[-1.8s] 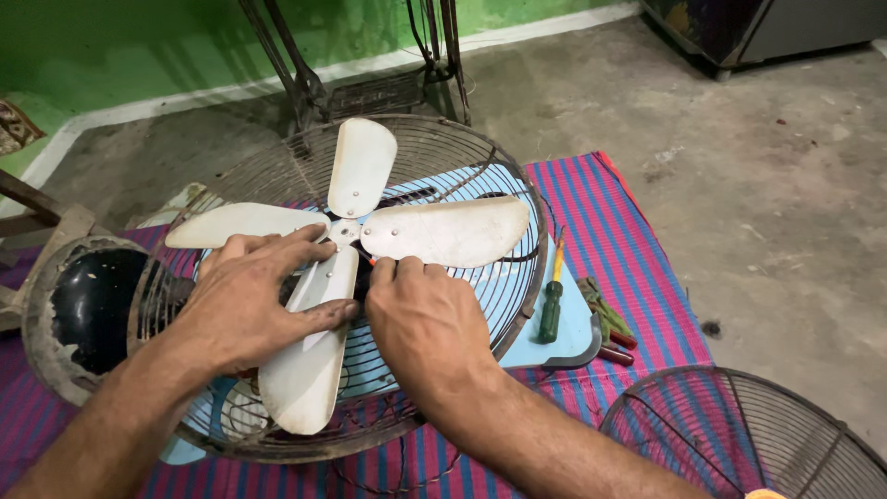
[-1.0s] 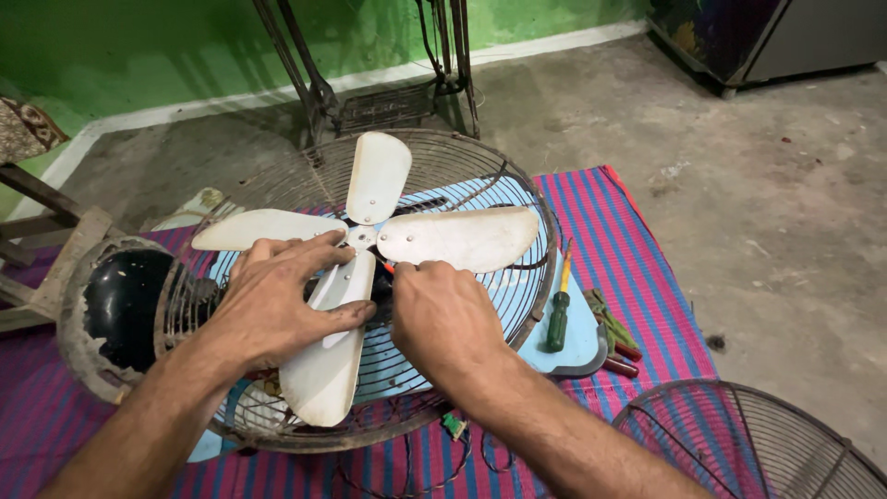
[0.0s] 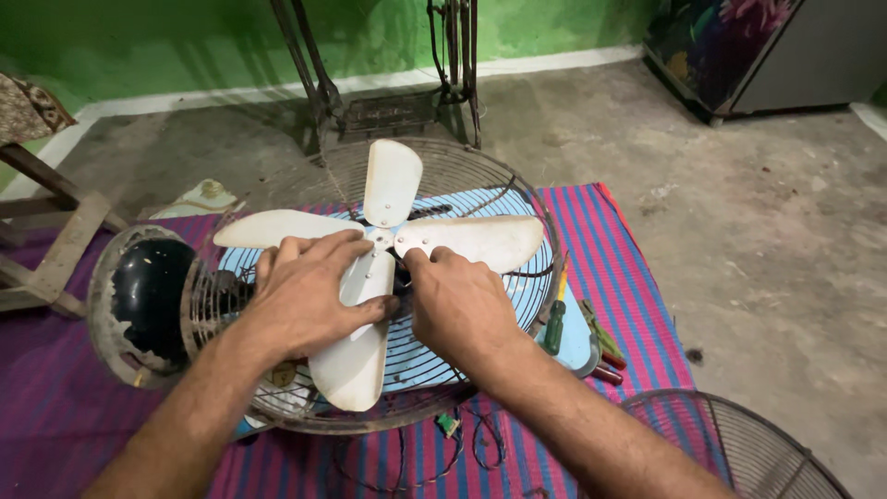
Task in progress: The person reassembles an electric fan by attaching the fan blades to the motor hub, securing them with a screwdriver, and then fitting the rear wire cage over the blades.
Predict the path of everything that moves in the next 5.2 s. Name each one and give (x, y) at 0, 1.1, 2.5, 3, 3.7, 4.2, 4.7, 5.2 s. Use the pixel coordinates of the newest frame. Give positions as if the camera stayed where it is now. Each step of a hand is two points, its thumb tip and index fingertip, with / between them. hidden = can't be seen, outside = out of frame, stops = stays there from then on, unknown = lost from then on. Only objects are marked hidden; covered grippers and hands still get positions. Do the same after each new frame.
black-handled screwdriver with red shaft: (402, 261) hidden (479, 220) (570, 220) (611, 250) (588, 298) hidden hidden
left hand: (387, 313)/(368, 243) (387, 317)/(362, 248) (426, 294)/(410, 225) (530, 300)/(522, 242) (627, 361)/(625, 304) (560, 377)/(550, 319) (515, 377)/(504, 326) (504, 378)/(483, 341)
right hand: (422, 294)/(416, 265) (422, 274)/(418, 263) (488, 232)/(487, 218) (579, 240)/(574, 212) (617, 276)/(614, 258) (587, 309)/(578, 285) (535, 319)/(536, 299) (497, 326)/(508, 315)

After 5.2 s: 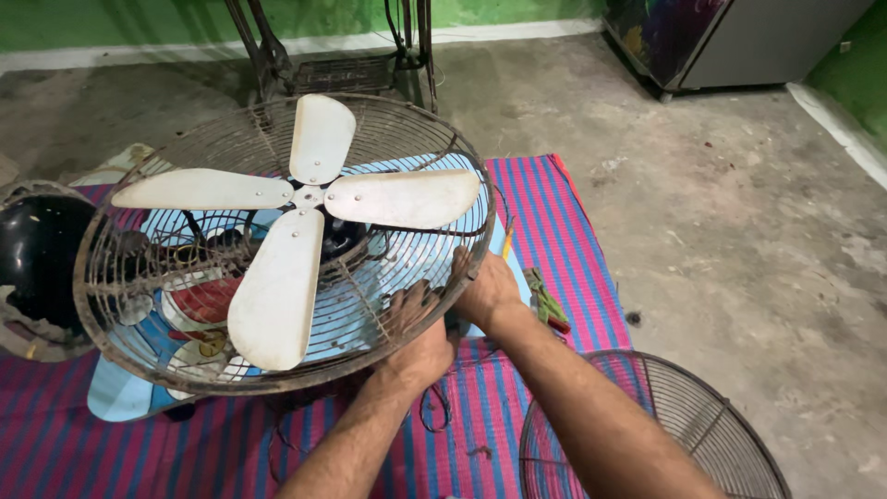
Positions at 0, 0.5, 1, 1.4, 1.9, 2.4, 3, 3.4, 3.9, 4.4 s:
round wire fan guard with orange badge: (651, 446) (651, 446) (651, 446) (651, 446) (651, 446) (651, 446) (651, 446) (651, 446) (734, 486) (731, 485)
left hand: (453, 335)/(433, 299) (440, 337)/(429, 296) (446, 334)/(430, 296) (464, 324)/(461, 284) (545, 365)/(542, 330) (589, 400)/(588, 366) (622, 451)/(607, 400) (623, 457)/(598, 401) (613, 458)/(582, 401) (615, 452)/(580, 395)
right hand: (447, 284)/(458, 274) (447, 285)/(456, 269) (446, 285)/(459, 272) (478, 273)/(486, 257) (587, 300)/(603, 269) (653, 343)/(667, 321) (694, 401)/(718, 370) (716, 442)/(741, 413) (733, 479)/(764, 460) (731, 494)/(784, 477)

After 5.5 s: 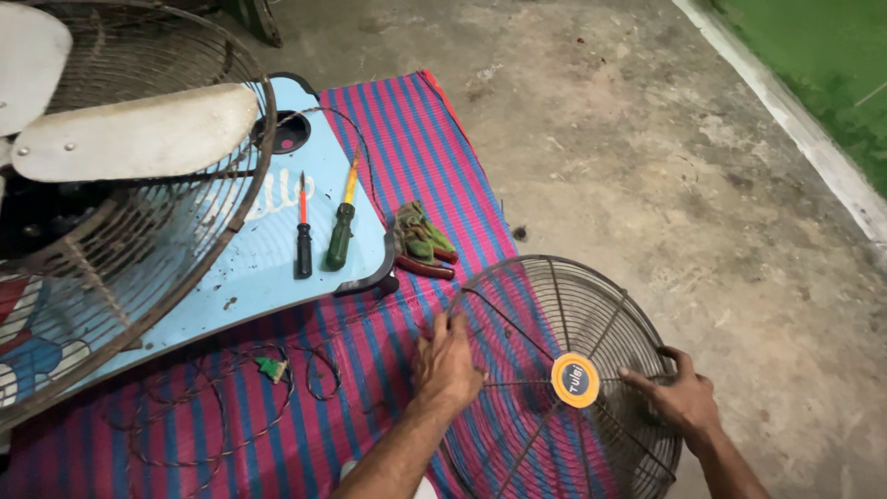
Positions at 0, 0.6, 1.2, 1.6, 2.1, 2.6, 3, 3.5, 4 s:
round wire fan guard with orange badge: (563, 380) (588, 351) (596, 310) (588, 278) (631, 180) outside outside hidden hidden
left hand: (484, 376)/(461, 317) (497, 346)/(471, 273) (479, 310)/(439, 227) (448, 289)/(400, 182) (385, 232)/(254, 22) unknown
right hand: (624, 374)/(669, 352) (663, 340)/(715, 326) (684, 289)/(739, 265) (690, 253)/(759, 224) (791, 161)/outside outside/(874, 90) outside outside unknown

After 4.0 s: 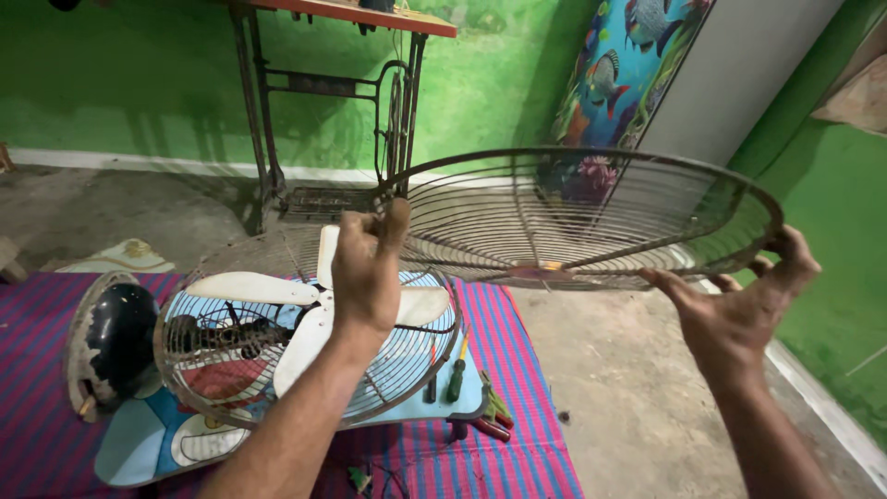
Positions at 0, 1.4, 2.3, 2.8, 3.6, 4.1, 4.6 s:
round wire fan guard with orange badge: (575, 225) (401, 266) (367, 261) (362, 268) (418, 266) (431, 269) (426, 264)
left hand: (399, 214)/(390, 231) (260, 287)/(295, 281) (226, 302)/(243, 284) (226, 306)/(239, 289) (305, 285)/(313, 271) (327, 278)/(340, 270) (325, 272)/(349, 263)
right hand: (645, 273)/(777, 233) (505, 309)/(546, 281) (519, 358)/(560, 323) (492, 408)/(521, 375) (491, 406)/(507, 384) (481, 415)/(478, 385) (486, 411)/(489, 396)

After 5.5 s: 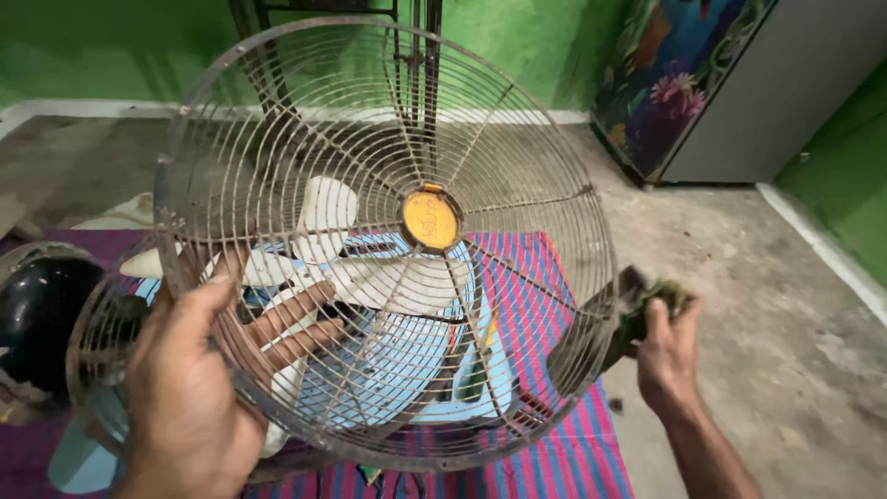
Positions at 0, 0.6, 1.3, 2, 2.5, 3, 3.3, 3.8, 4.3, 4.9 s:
round wire fan guard with orange badge: (402, 233) (376, 249) (299, 223) (276, 226) (259, 218) (280, 198) (284, 215) (278, 209) (288, 220) (269, 228)
green cleaning rag: (631, 322) (557, 240) (478, 322) (410, 346) (469, 290) (385, 357) (404, 316) (345, 330) (328, 321) (314, 433)
left hand: (210, 281)/(248, 249) (185, 325)/(188, 274) (104, 336)/(101, 283) (116, 341)/(94, 291) (98, 356)/(66, 284) (134, 339)/(100, 274) (135, 355)/(113, 289) (143, 353)/(101, 278) (151, 358)/(114, 287) (127, 361)/(89, 285)
right hand: (656, 303)/(666, 295) (532, 244)/(547, 182) (483, 304)/(465, 264) (422, 384)/(407, 335) (489, 318)/(504, 281) (403, 390)/(392, 361) (439, 319)/(432, 253) (365, 378)/(354, 305) (362, 329)/(340, 266) (369, 435)/(317, 382)

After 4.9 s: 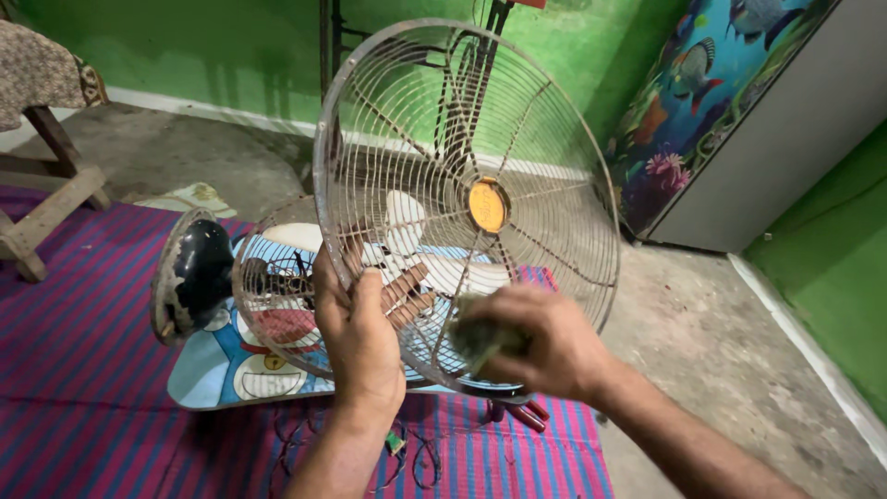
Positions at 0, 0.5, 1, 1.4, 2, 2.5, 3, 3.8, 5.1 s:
round wire fan guard with orange badge: (473, 208) (476, 209) (476, 208) (471, 214) (467, 217) (460, 204) (443, 197) (461, 199) (465, 198)
green cleaning rag: (481, 334) (475, 311) (473, 298) (482, 345) (474, 319) (528, 249) (567, 276) (527, 283) (535, 275)
left hand: (374, 273)/(354, 224) (379, 275)/(355, 224) (377, 277)/(354, 228) (373, 277)/(353, 233) (372, 290)/(348, 241) (357, 273)/(334, 225) (343, 278)/(318, 226) (364, 276)/(333, 220) (367, 276)/(333, 215)
right hand: (494, 353)/(471, 311) (471, 335)/(457, 299) (472, 324)/(463, 279) (478, 350)/(467, 340) (488, 350)/(456, 333) (523, 275)/(506, 242) (566, 293)/(565, 262) (520, 296)/(518, 254) (516, 299)/(529, 247)

